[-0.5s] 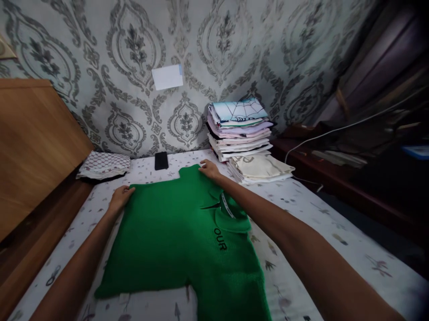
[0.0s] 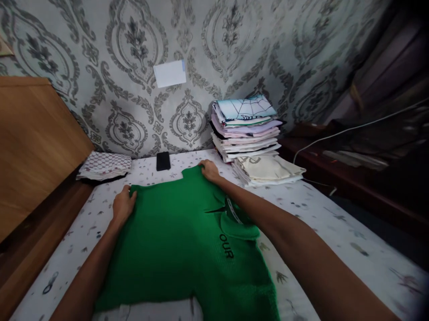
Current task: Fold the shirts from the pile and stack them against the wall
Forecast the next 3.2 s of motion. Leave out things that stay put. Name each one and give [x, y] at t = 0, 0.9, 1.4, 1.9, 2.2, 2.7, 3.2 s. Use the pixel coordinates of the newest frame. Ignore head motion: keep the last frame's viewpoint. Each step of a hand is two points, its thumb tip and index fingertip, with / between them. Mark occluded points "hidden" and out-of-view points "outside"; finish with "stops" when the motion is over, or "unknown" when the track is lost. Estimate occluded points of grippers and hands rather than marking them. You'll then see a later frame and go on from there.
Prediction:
green polo shirt: [186, 241] [185, 247] [188, 251] [191, 252] [190, 253] [188, 253] [189, 248]
left hand: [136, 191]/[133, 189] [131, 220]/[128, 209] [232, 194]/[240, 193] [231, 193]/[236, 195] [233, 193]/[236, 194] [225, 186]/[226, 186] [179, 220]/[180, 216]
right hand: [202, 168]/[197, 163] [245, 202]/[240, 194] [261, 231]/[247, 225] [269, 241]/[265, 238] [272, 244]/[270, 241] [261, 220]/[254, 218] [235, 199]/[232, 197]

